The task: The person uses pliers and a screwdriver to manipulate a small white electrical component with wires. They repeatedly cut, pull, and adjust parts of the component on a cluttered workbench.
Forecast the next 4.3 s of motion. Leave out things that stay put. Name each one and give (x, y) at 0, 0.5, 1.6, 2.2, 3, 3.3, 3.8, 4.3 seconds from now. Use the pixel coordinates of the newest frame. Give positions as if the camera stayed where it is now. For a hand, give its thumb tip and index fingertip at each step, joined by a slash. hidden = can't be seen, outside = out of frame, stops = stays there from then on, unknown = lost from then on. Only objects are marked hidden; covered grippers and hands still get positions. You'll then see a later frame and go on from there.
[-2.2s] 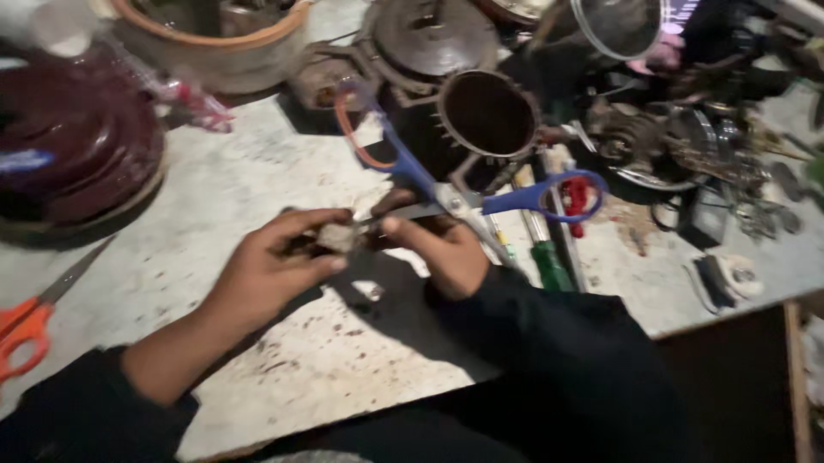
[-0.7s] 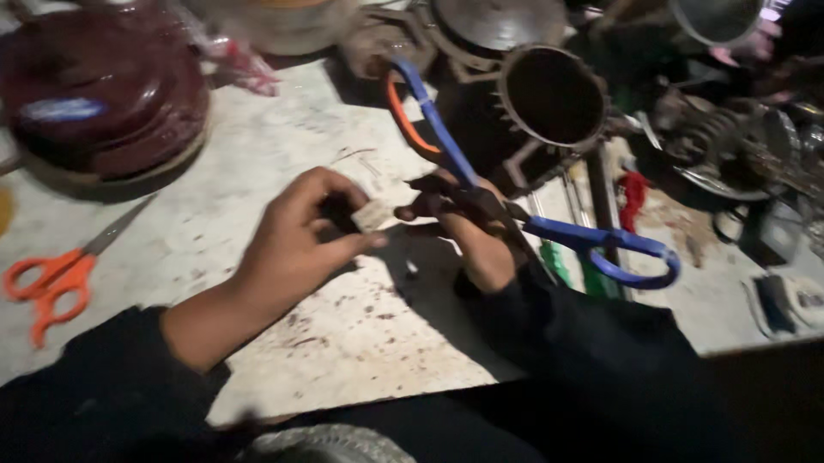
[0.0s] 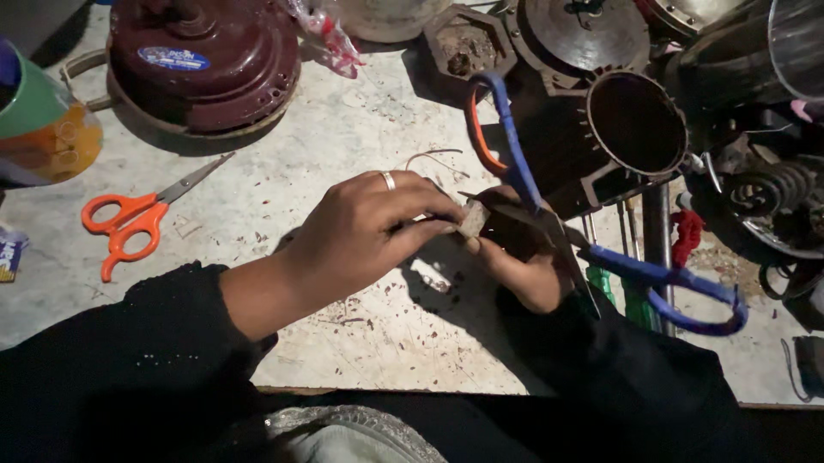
large blue-handled scissors: (551, 229) (550, 244) (625, 253) (592, 268) (583, 257) (580, 253) (566, 249) (541, 253)
small white capacitor with connector block and wires: (469, 219) (474, 226) (448, 235) (449, 222) (462, 221) (459, 220) (453, 222) (432, 239)
left hand: (445, 233)/(453, 213) (455, 244)/(461, 211) (435, 257)/(453, 211) (441, 250)/(455, 201) (446, 240)/(462, 206) (446, 241)/(460, 203) (445, 240)/(454, 201) (418, 259)/(424, 227)
right hand: (476, 249)/(478, 212) (477, 259)/(484, 207) (550, 248)/(535, 227) (516, 254)/(503, 235) (505, 251)/(499, 234) (502, 243)/(494, 233) (502, 247)/(504, 225) (497, 267)/(496, 235)

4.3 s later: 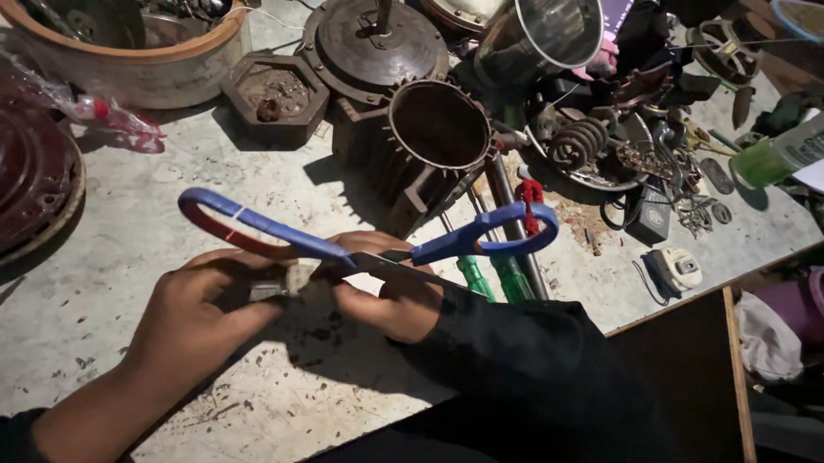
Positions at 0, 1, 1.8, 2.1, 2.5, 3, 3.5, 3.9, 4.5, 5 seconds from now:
large blue-handled scissors: (373, 262) (406, 232) (405, 234) (407, 238) (406, 236) (403, 229) (406, 240) (420, 246) (409, 248) (398, 249)
small white capacitor with connector block and wires: (281, 284) (293, 285) (283, 267) (277, 270) (263, 276) (247, 279) (247, 293) (250, 297) (249, 301) (245, 307)
left hand: (273, 310)/(268, 276) (301, 316)/(298, 263) (285, 290)/(203, 226) (294, 298)/(283, 212) (286, 295)/(281, 245) (286, 298)/(282, 256) (289, 316)/(276, 266) (293, 324)/(278, 268) (282, 320)/(269, 271) (282, 323)/(271, 275)
right hand: (339, 291)/(324, 263) (349, 274)/(331, 253) (347, 274)/(322, 272) (350, 283)/(322, 274) (348, 278)/(319, 264) (346, 267)/(323, 260) (337, 275)/(335, 275) (353, 282)/(339, 273) (345, 286)/(335, 246) (338, 288)/(323, 263)

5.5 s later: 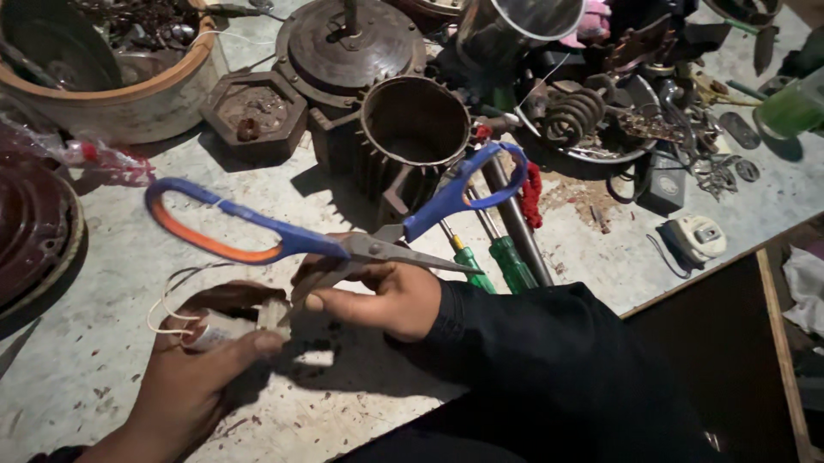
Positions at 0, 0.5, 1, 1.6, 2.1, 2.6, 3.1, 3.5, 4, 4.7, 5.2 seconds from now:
large blue-handled scissors: (373, 247) (385, 339) (391, 221) (414, 256) (402, 240) (389, 235) (389, 230) (398, 236) (379, 247) (406, 229) (401, 239)
small white capacitor with connector block and wires: (238, 329) (251, 360) (233, 299) (221, 323) (230, 343) (238, 356) (240, 336) (250, 326) (259, 325) (256, 309) (237, 317)
left hand: (269, 345)/(266, 313) (248, 342)/(258, 329) (278, 310)/(264, 270) (275, 342)/(244, 286) (290, 358)/(249, 306) (296, 359)/(260, 324) (296, 332)/(262, 300) (291, 329)/(283, 295) (273, 306)/(294, 295) (295, 332)/(284, 286) (275, 336)/(253, 292)
right hand: (321, 305)/(304, 272) (395, 344)/(313, 338) (337, 267)/(323, 266) (345, 303)/(330, 299) (342, 303)/(338, 312) (333, 307)/(321, 307) (338, 285)/(325, 280) (343, 297)/(333, 300) (332, 310)/(319, 298) (345, 274)/(329, 274) (336, 284)/(310, 280)

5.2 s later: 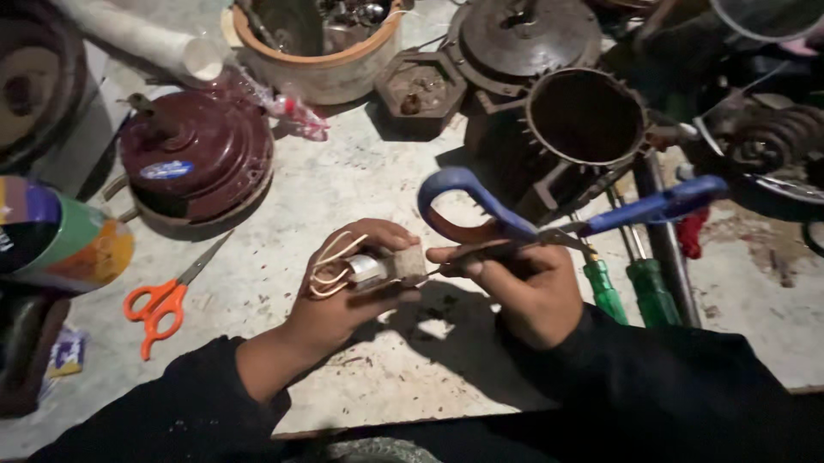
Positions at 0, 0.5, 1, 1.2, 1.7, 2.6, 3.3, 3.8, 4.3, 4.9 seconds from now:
large blue-handled scissors: (554, 235) (552, 252) (544, 249) (543, 250) (532, 249) (543, 279) (561, 212) (551, 230) (544, 231) (536, 238)
small white capacitor with connector block and wires: (381, 269) (368, 276) (374, 279) (375, 279) (378, 279) (380, 274) (400, 262) (375, 262) (383, 269) (378, 271)
left hand: (408, 296)/(399, 251) (402, 293)/(393, 251) (411, 306)/(395, 260) (409, 304)/(395, 261) (408, 303)/(404, 258) (398, 278)/(422, 287) (401, 285)/(413, 243) (410, 291)/(390, 242) (411, 292)/(397, 243) (409, 291)/(397, 244)
right hand: (474, 264)/(451, 254) (475, 288)/(463, 277) (472, 282)/(450, 255) (470, 281)/(450, 255) (458, 280)/(445, 267) (508, 316)/(466, 276) (484, 237)/(464, 227) (469, 264)/(448, 251) (462, 267)/(447, 262) (455, 272)/(441, 262)

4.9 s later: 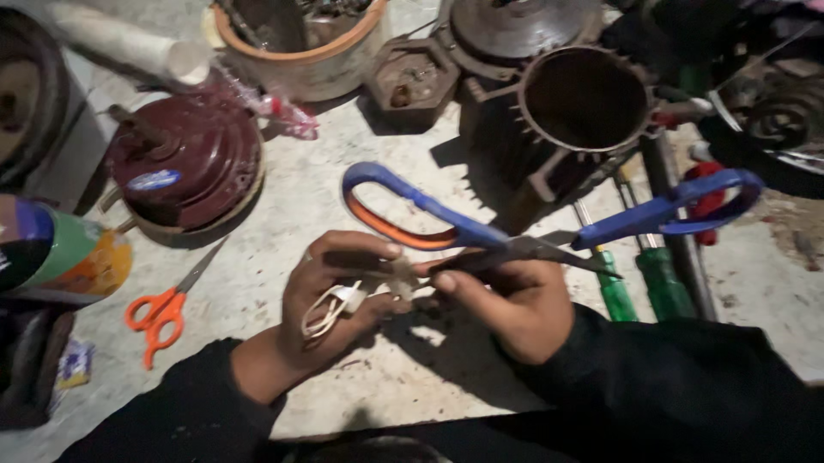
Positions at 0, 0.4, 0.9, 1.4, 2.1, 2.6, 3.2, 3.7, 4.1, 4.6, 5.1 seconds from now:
large blue-handled scissors: (530, 246) (515, 243) (523, 232) (522, 227) (541, 292) (583, 227) (539, 267) (539, 266) stops
small white capacitor with connector block and wires: (367, 287) (369, 281) (381, 282) (382, 285) (381, 284) (374, 244) (369, 266) (375, 266) stops
left hand: (401, 306)/(386, 258) (399, 297)/(381, 254) (410, 293)/(411, 267) (410, 294)/(412, 270) (378, 252)/(408, 253) (396, 262)/(393, 223) (381, 276)/(391, 254) (391, 281)/(398, 241) (395, 283)/(399, 242) (385, 271)/(398, 241) (392, 277)/(400, 242)
right hand: (448, 284)/(433, 273) (446, 282)/(432, 270) (454, 276)/(438, 270) (458, 278)/(443, 267) (443, 288)/(437, 261) (482, 249)/(468, 237) (448, 281)/(433, 269) stops

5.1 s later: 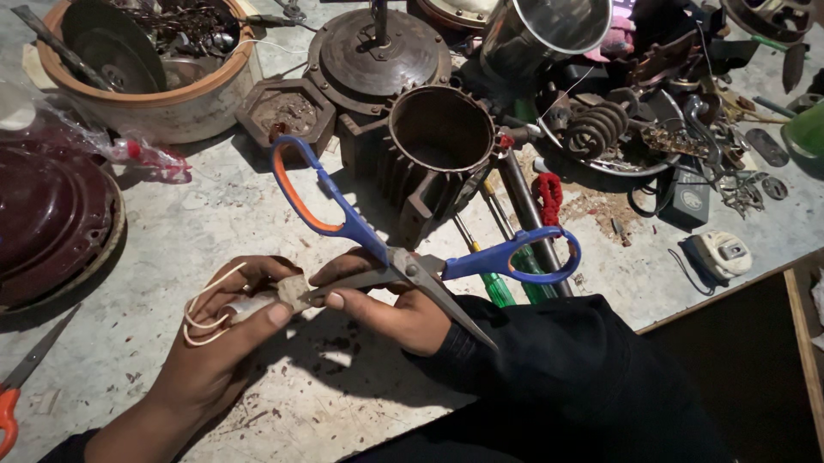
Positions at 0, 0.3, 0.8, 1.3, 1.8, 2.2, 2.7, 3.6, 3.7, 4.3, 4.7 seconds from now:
large blue-handled scissors: (411, 269) (410, 268) (430, 273) (428, 285) (420, 284) (411, 270) (415, 266) (427, 283) (430, 248) (420, 292) (413, 288)
small white capacitor with connector block and wires: (263, 304) (263, 303) (248, 313) (246, 322) (248, 320) (250, 318) (240, 317) (259, 317) (250, 320) (242, 330) (245, 326)
left hand: (282, 310)/(286, 275) (280, 312)/(285, 277) (262, 332)/(271, 288) (260, 343)/(268, 297) (266, 343)/(271, 297) (281, 343)/(271, 291) (281, 335)/(275, 288) (268, 324)/(289, 278) (267, 343)/(273, 289) (270, 366)/(262, 309) (277, 363)/(268, 302)
right hand: (336, 303)/(322, 290) (331, 301)/(322, 290) (343, 314)/(333, 300) (342, 328)/(329, 318) (339, 326)/(333, 311) (337, 311)/(331, 283) (336, 310)/(320, 290) (340, 320)/(324, 283) (352, 304)/(338, 290) (335, 335)/(321, 312) (329, 327)/(316, 291)

